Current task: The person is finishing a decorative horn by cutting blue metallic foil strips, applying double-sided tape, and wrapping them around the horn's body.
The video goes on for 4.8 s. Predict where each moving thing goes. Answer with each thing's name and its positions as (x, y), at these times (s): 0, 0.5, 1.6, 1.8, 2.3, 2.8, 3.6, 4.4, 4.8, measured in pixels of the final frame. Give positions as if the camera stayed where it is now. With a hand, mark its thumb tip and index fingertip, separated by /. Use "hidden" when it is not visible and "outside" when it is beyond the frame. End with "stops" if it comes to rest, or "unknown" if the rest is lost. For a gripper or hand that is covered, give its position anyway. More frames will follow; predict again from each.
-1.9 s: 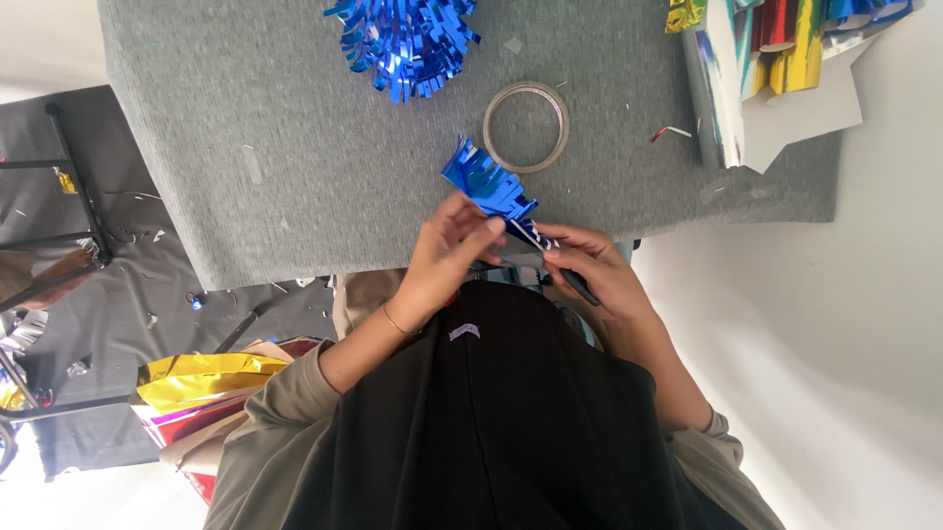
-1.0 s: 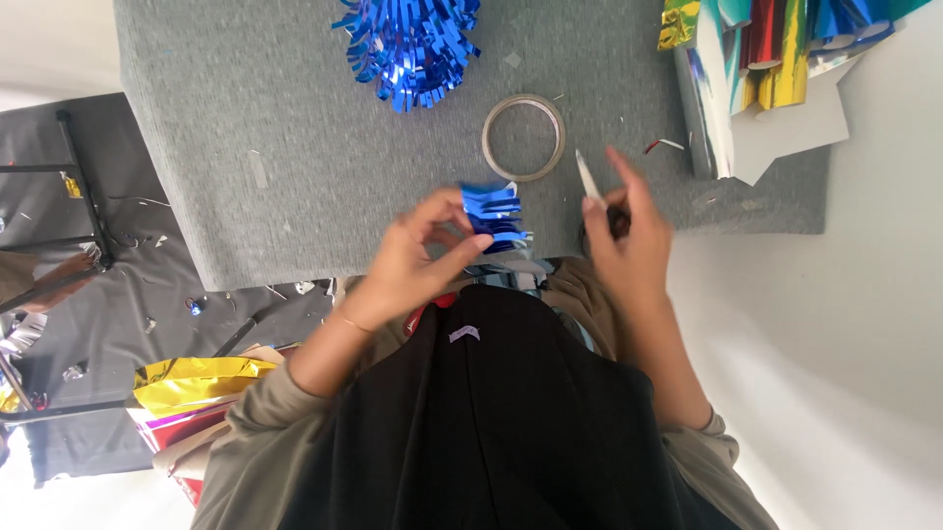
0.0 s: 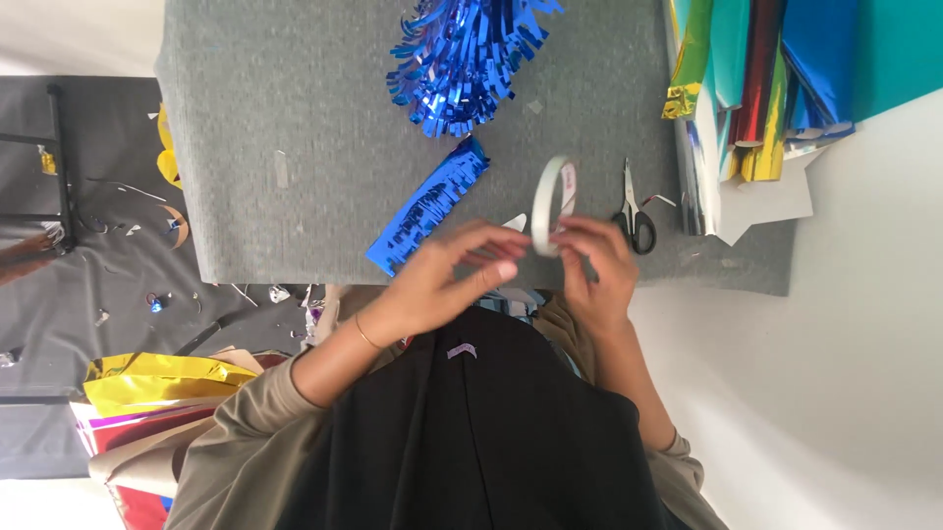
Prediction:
roll of tape: (554, 206) (517, 237) (515, 249) (521, 252) (514, 251) (519, 251) (515, 249) stops
left hand: (515, 268)/(529, 242) (525, 300)/(537, 265) (476, 230)/(503, 268) (501, 255)/(525, 285) (494, 251)/(520, 282) (510, 261)/(530, 288) (503, 255)/(527, 281) (503, 249)/(530, 272) (504, 249)/(530, 270)
right hand: (562, 241)/(554, 237) (530, 275)/(529, 271) (507, 295)/(511, 286) (513, 297)/(518, 299) (516, 300)/(510, 295) (533, 286)/(519, 309) (529, 290)/(517, 308) (532, 282)/(523, 302) (532, 283)/(523, 302)

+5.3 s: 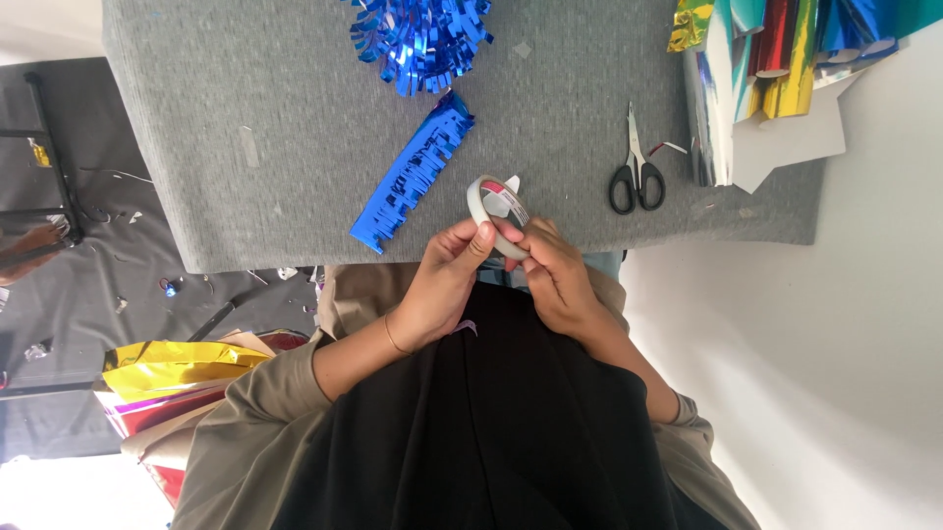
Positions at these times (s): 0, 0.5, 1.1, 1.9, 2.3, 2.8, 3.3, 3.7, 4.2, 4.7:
roll of tape: (498, 216) (499, 219) (496, 225) (487, 224) (498, 228) (486, 224) (512, 238) (503, 226) (542, 242) (560, 257)
left hand: (490, 220)/(524, 235) (495, 224)/(527, 239) (503, 239)/(524, 234) (525, 252)/(526, 232) (537, 255)/(534, 233) (537, 253)/(531, 232) (537, 234)/(541, 240) (544, 227)/(536, 236) (549, 234)/(567, 201) (566, 226)/(566, 220)
right hand: (527, 253)/(515, 272) (530, 256)/(514, 275) (531, 264)/(511, 251) (527, 253)/(531, 252) (548, 252)/(545, 253) (535, 249)/(536, 250) (544, 262)/(548, 260) (540, 249)/(542, 247) (580, 230)/(573, 236) (577, 231)/(624, 180)

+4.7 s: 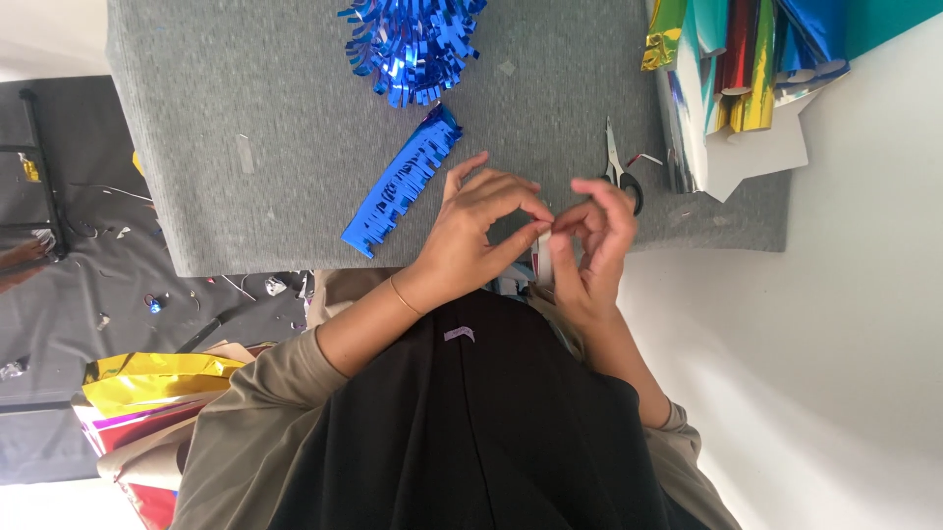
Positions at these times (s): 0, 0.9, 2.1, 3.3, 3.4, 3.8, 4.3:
black-handled scissors: (614, 166) (614, 166) (640, 235) (625, 220) (621, 217) (611, 227) (598, 239)
roll of tape: (542, 256) (544, 234) (515, 231) (509, 244) (507, 245) (512, 224) (523, 220)
left hand: (548, 227)/(547, 221) (557, 246)/(581, 209) (541, 218)/(553, 201) (544, 217)/(575, 173) (543, 213)/(572, 174) (540, 210)/(558, 158) (534, 218)/(560, 163)
right hand: (558, 232)/(601, 183) (504, 268)/(537, 198) (651, 269)/(640, 218) (632, 265)/(632, 205) (627, 263)/(630, 208) (612, 268)/(613, 214) (598, 279)/(600, 224)

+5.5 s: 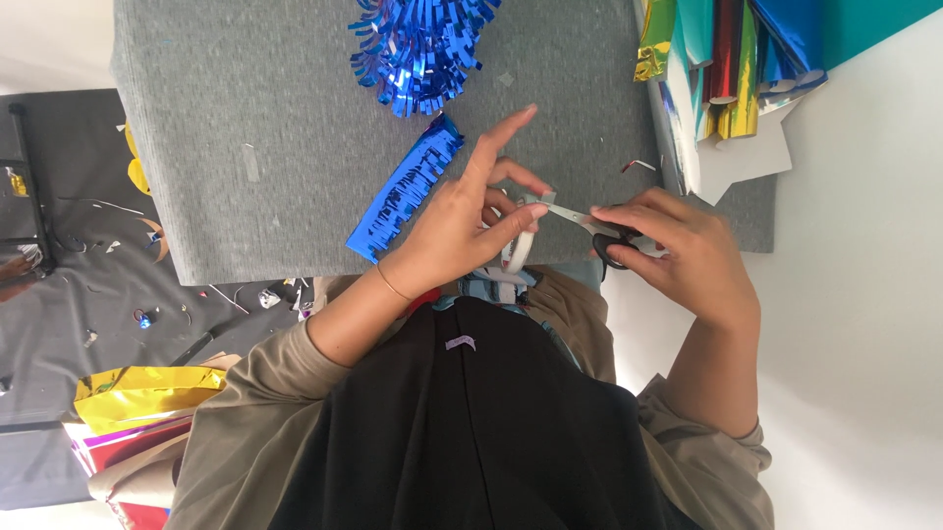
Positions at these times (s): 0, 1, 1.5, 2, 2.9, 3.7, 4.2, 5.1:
blue fringed foil strip: (405, 188) (405, 188) (405, 188) (405, 188) (405, 188) (397, 201) (376, 210) (377, 205)
black-handled scissors: (592, 227) (575, 240) (628, 150) (619, 144) stops
roll of tape: (520, 244) (518, 247) (592, 114) (484, 55) stops
horn with blue foil fringe: (420, 52) (420, 52) (420, 52) (420, 52) (420, 52) (270, 93) (239, 125) (264, 174)
left hand: (538, 211)/(526, 113) (535, 198)/(537, 131) (426, 180)/(389, 89) (378, 179)/(340, 121) outside (168, 120)/(132, 67) (105, 149)/(106, 99) (91, 146)/(126, 106)
right hand: (608, 247)/(593, 215) (595, 259)/(575, 231) (629, 176)/(638, 146) (495, 158)/(498, 136) (461, 150)/(474, 139) (455, 143)/(461, 130) (442, 160)/(453, 144) (457, 186)/(487, 188)

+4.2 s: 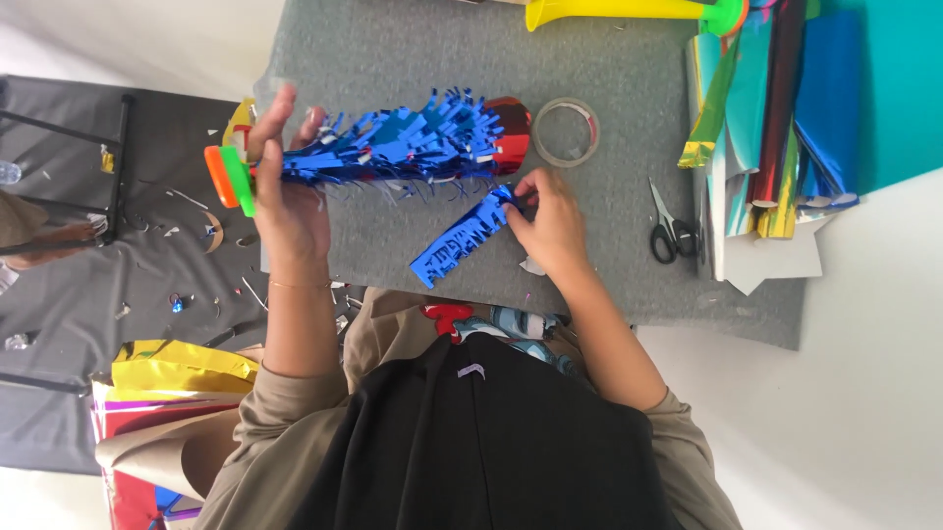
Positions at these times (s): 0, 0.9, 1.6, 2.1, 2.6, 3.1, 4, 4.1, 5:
blue fringed foil strip: (464, 236) (491, 221) (507, 196) (517, 227) (487, 217) (500, 208) (514, 218) stops
horn with blue foil fringe: (386, 147) (370, 191) (392, 179) (409, 187) (419, 181) (419, 177) (415, 186) (416, 187) (415, 176)
left hand: (273, 146)/(283, 110) (240, 141)/(270, 117) (253, 142)/(291, 99) (278, 141)/(317, 113) (292, 151)/(326, 124) (318, 149)/(349, 141) (496, 188)/(520, 196) (503, 188)/(522, 199) (511, 192)/(515, 164)
right hand: (508, 208)/(521, 197) (528, 230)/(555, 236) (510, 230)/(552, 203) (548, 241)/(540, 229) (526, 203)/(541, 193) (535, 195)/(565, 174) (532, 211)/(566, 188) (531, 210)/(565, 187) (525, 162)/(520, 149)

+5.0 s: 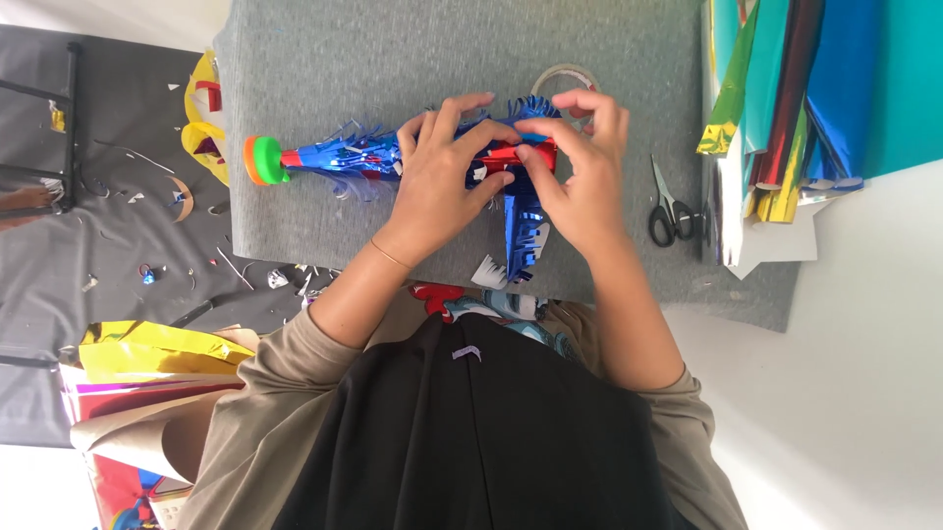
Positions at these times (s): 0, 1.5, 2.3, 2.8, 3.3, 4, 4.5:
blue fringed foil strip: (522, 228) (533, 209) (535, 207) (536, 208) (536, 199) (543, 193) (562, 155)
horn with blue foil fringe: (401, 156) (395, 158) (396, 160) (398, 160) (400, 159) (438, 155) (463, 125)
left hand: (506, 174)/(512, 144) (514, 163)/(497, 92) (516, 164)/(498, 92) (518, 167)/(496, 85) (522, 162)/(494, 81) (487, 133)/(480, 60) (347, 163)/(330, 139)
right hand: (524, 143)/(519, 128) (532, 166)/(536, 140) (527, 157)/(521, 148) (520, 156)/(518, 123) (564, 119)/(581, 109) (534, 176)/(543, 178) (540, 133)/(558, 118)

